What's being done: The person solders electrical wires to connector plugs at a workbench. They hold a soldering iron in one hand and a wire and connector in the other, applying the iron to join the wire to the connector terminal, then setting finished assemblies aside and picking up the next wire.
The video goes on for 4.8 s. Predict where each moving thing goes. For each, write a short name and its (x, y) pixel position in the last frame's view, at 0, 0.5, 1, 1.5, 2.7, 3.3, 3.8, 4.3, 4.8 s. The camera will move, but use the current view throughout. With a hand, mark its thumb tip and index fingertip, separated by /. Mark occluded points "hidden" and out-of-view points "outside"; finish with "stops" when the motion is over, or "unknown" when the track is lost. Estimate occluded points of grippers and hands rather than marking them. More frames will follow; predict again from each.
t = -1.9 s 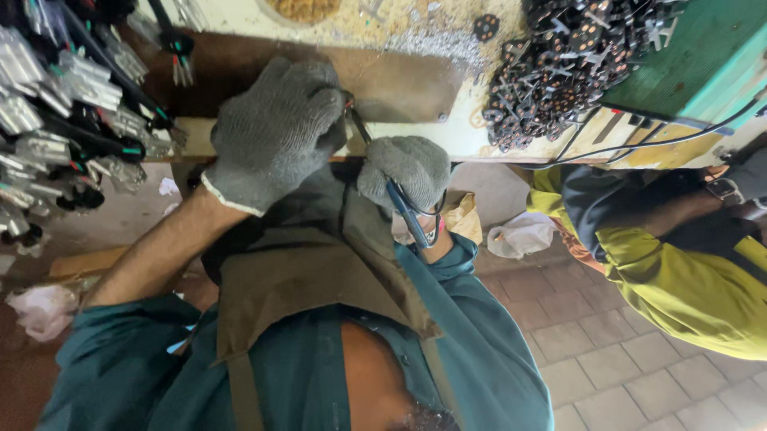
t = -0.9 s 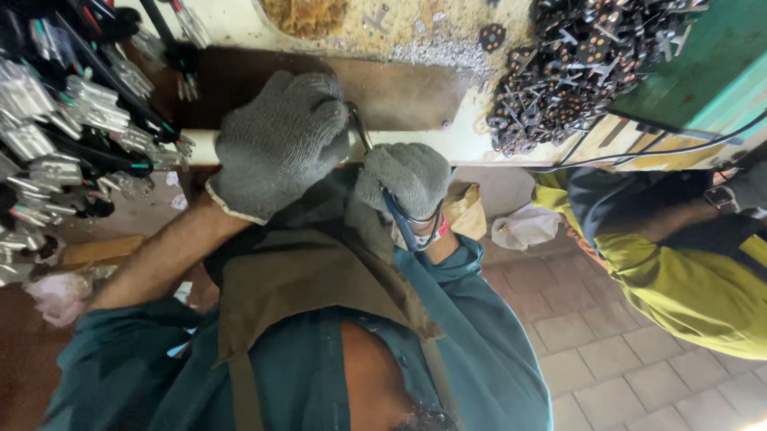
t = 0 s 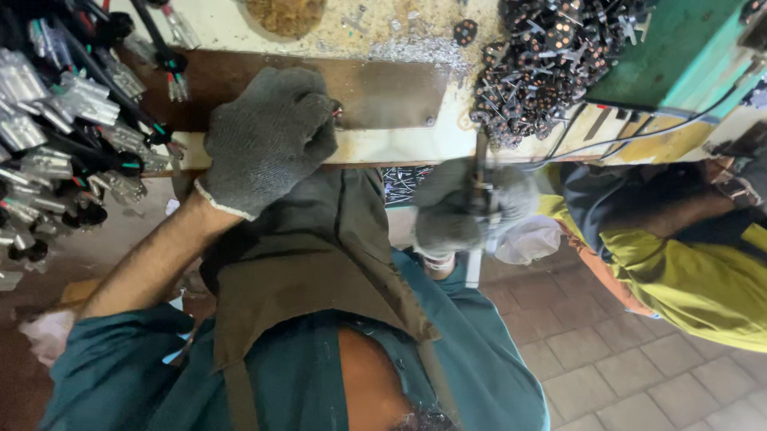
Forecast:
soldering iron with blue handle: (478, 201) (473, 113) (399, 149) (370, 170) (476, 225) (416, 165) (451, 159) (447, 141) (425, 186)
black cable with round connector attached: (336, 110) (336, 103) (335, 114) (336, 118) (348, 122) (299, 132) hidden hidden hidden
round black connector with metal tab: hidden hidden (380, 103) hidden (374, 76) stops
left hand: (325, 128)/(324, 113) (329, 120)/(326, 108) (326, 130)/(323, 113) (329, 132)/(318, 116) (334, 138)/(336, 124) (286, 153)/(283, 120) unknown
right hand: (462, 155)/(484, 149) (443, 47)/(456, 49) (361, 119)/(398, 113) (358, 149)/(366, 125) (438, 153)/(487, 152) (378, 131)/(408, 124) (416, 124)/(449, 116) (415, 113)/(444, 104) (382, 150)/(390, 137)

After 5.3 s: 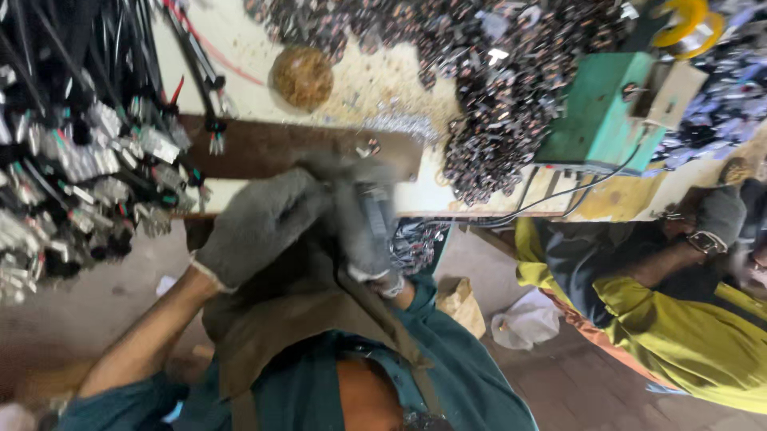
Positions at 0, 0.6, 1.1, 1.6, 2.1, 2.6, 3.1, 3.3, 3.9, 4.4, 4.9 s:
soldering iron with blue handle: (375, 215) (382, 192) (387, 204) (392, 204) (399, 204) (388, 178) (373, 182) (379, 183) (383, 189) (378, 216) (373, 208)
round black connector with metal tab: (370, 147) (370, 147) (370, 147) (370, 147) (370, 147) (366, 147) (353, 161) (348, 157) (334, 153) stops
black cable with red, green and white wires: (335, 199) (328, 183) (329, 189) (329, 195) (341, 195) (269, 73) (304, 146) (304, 145) hidden hidden hidden
left hand: (319, 213)/(307, 205) (310, 199)/(309, 185) (318, 198)/(309, 182) (316, 205)/(315, 191) (328, 205)/(324, 199) (271, 77)/(255, 75) (297, 145)/(286, 142) (299, 147)/(288, 146) (317, 151)/(309, 143) (321, 161)/(314, 149) (330, 161)/(326, 142)
right hand: (369, 191)/(365, 175) (331, 189)/(367, 159) (334, 200)/(378, 163) (336, 203)/(373, 169) (346, 200)/(381, 171) (359, 152)/(386, 139) (340, 152)/(367, 139) (345, 161)/(366, 145) (344, 184)/(369, 156) (361, 206)/(365, 192) (352, 195)/(357, 180)

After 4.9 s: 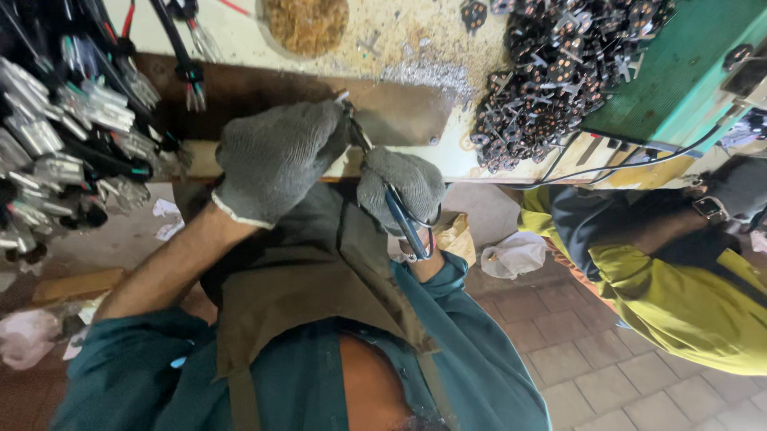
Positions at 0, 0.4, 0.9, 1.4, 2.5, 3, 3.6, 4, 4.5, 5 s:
soldering iron with blue handle: (389, 189) (391, 187) (387, 185) (384, 181) (422, 169) (424, 175) (392, 210) (432, 164) (440, 177) (443, 153)
round black connector with metal tab: (345, 104) (345, 104) (345, 104) (345, 104) (353, 112) (315, 95) (318, 102) (330, 99) (245, 27) outside
black cable with red, green and white wires: hidden hidden hidden hidden hidden (325, 118) (328, 125) (354, 147) (288, 89) (264, 24)
left hand: (343, 137)/(340, 113) (344, 133)/(336, 117) (348, 133)/(338, 112) (347, 118)/(340, 99) (361, 132)/(346, 124) (331, 113)/(320, 118) (332, 162)/(334, 144) (347, 158)/(343, 146) (303, 97)/(295, 96) (283, 42)/(262, 42)
right hand: (366, 170)/(374, 156) (365, 173)/(377, 157) (363, 167)/(371, 149) (365, 167)/(369, 148) (401, 132)/(414, 118) (372, 146)/(404, 127) (353, 177)/(370, 152) (365, 154)/(413, 122) (392, 144)/(439, 130) (399, 124)/(435, 119)

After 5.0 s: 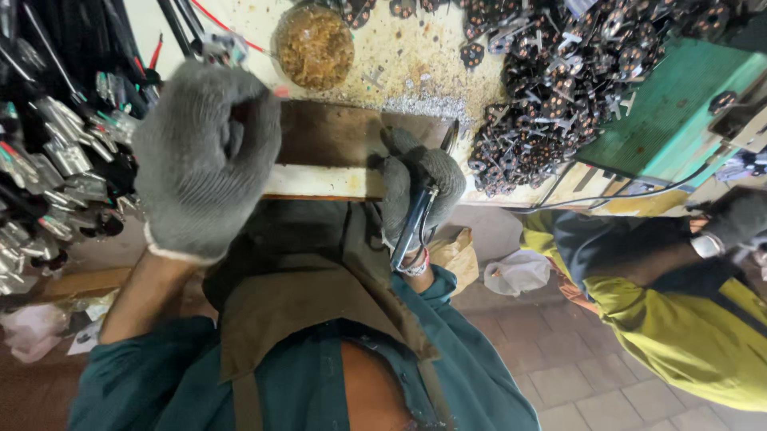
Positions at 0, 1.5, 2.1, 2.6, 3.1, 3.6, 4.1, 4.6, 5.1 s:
soldering iron with blue handle: (428, 194) (388, 199) (396, 228) (379, 222) (387, 223) (375, 216) (381, 210) (413, 196) (468, 202)
round black connector with metal tab: (222, 49) (349, 157) (344, 157) (346, 149) (344, 151) (347, 145) (346, 137) (347, 153) (317, 147)
black cable with red, green and white wires: (264, 93) (344, 159) (339, 160) (342, 153) (340, 155) hidden hidden hidden (313, 149)
left hand: (279, 108)/(261, 108) (339, 172)/(333, 158) (338, 184)/(331, 160) (337, 170)/(330, 152) (339, 171)/(331, 152) (339, 169)/(336, 145) (340, 167)/(336, 144) (338, 171)/(339, 152) (310, 158)/(297, 158)
right hand: (389, 164)/(421, 163) (350, 174)/(372, 166) (368, 207)/(386, 181) (358, 201)/(366, 192) (360, 200)/(372, 190) (353, 198)/(364, 184) (359, 189)/(368, 180) (409, 194)/(406, 176) (550, 224)/(553, 255)

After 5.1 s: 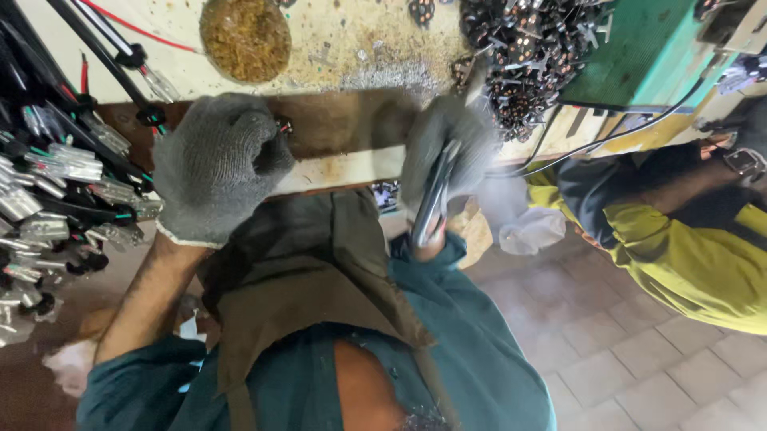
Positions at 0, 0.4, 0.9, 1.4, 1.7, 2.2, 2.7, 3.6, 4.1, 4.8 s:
soldering iron with blue handle: (451, 153) (393, 164) (390, 171) (348, 182) (423, 186) (395, 154) (432, 172) (447, 172) (384, 178) (390, 185)
round black connector with metal tab: (283, 126) (280, 112) (280, 135) (276, 122) (325, 127) (339, 133) hidden hidden hidden hidden
black cable with red, green and white wires: (278, 128) (275, 115) (276, 137) (271, 124) (322, 130) (276, 144) hidden hidden hidden hidden
round black connector with metal tab: hidden (365, 104) (357, 118) (349, 101) (357, 91) stops
black cable with red, green and white wires: hidden hidden hidden hidden hidden hidden hidden (317, 212) (301, 158) (319, 177)
left hand: (278, 139)/(263, 141) (272, 129)/(258, 121) (271, 155)/(259, 146) (284, 133)/(256, 129) (318, 150)/(311, 134) (277, 162)/(263, 143) unknown
right hand: (542, 159)/(550, 190) (365, 138)/(367, 132) (345, 137)/(370, 126) (332, 151)/(330, 139) (393, 150)/(385, 151) (356, 127)/(387, 111) (397, 138)/(429, 127) (408, 139)/(400, 133) (354, 160)/(359, 148) (327, 177)/(334, 161)

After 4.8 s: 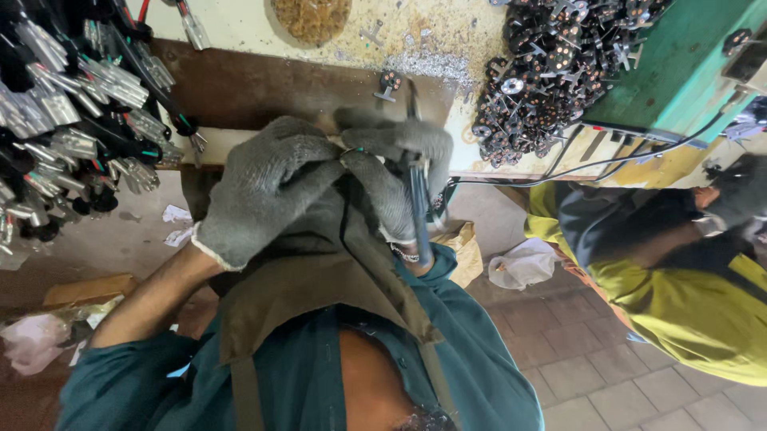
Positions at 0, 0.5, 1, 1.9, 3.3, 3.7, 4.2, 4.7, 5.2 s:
soldering iron with blue handle: (416, 170) (413, 168) (424, 147) (389, 149) (395, 174) (383, 176) (380, 178) (455, 200) (399, 132)
round black connector with metal tab: (388, 83) (388, 83) (388, 83) (343, 100) (351, 93) (351, 93) (351, 93) (351, 108) hidden
black cable with red, green and white wires: (348, 151) (338, 159) (354, 133) (329, 100) hidden hidden hidden (345, 112) hidden
left hand: (331, 169)/(328, 153) (325, 171)/(321, 157) (345, 142)/(336, 133) (327, 115)/(314, 108) (345, 130)/(341, 98) (348, 125)/(341, 97) (343, 121)/(339, 103) (343, 123)/(339, 113) (352, 133)/(347, 98)
right hand: (354, 153)/(365, 137) (352, 171)/(391, 137) (359, 126)/(394, 114) (358, 129)/(386, 114) (367, 147)/(379, 140) (358, 157)/(370, 140) (360, 165)/(368, 145) (450, 172)/(455, 154) (377, 101)/(404, 84)

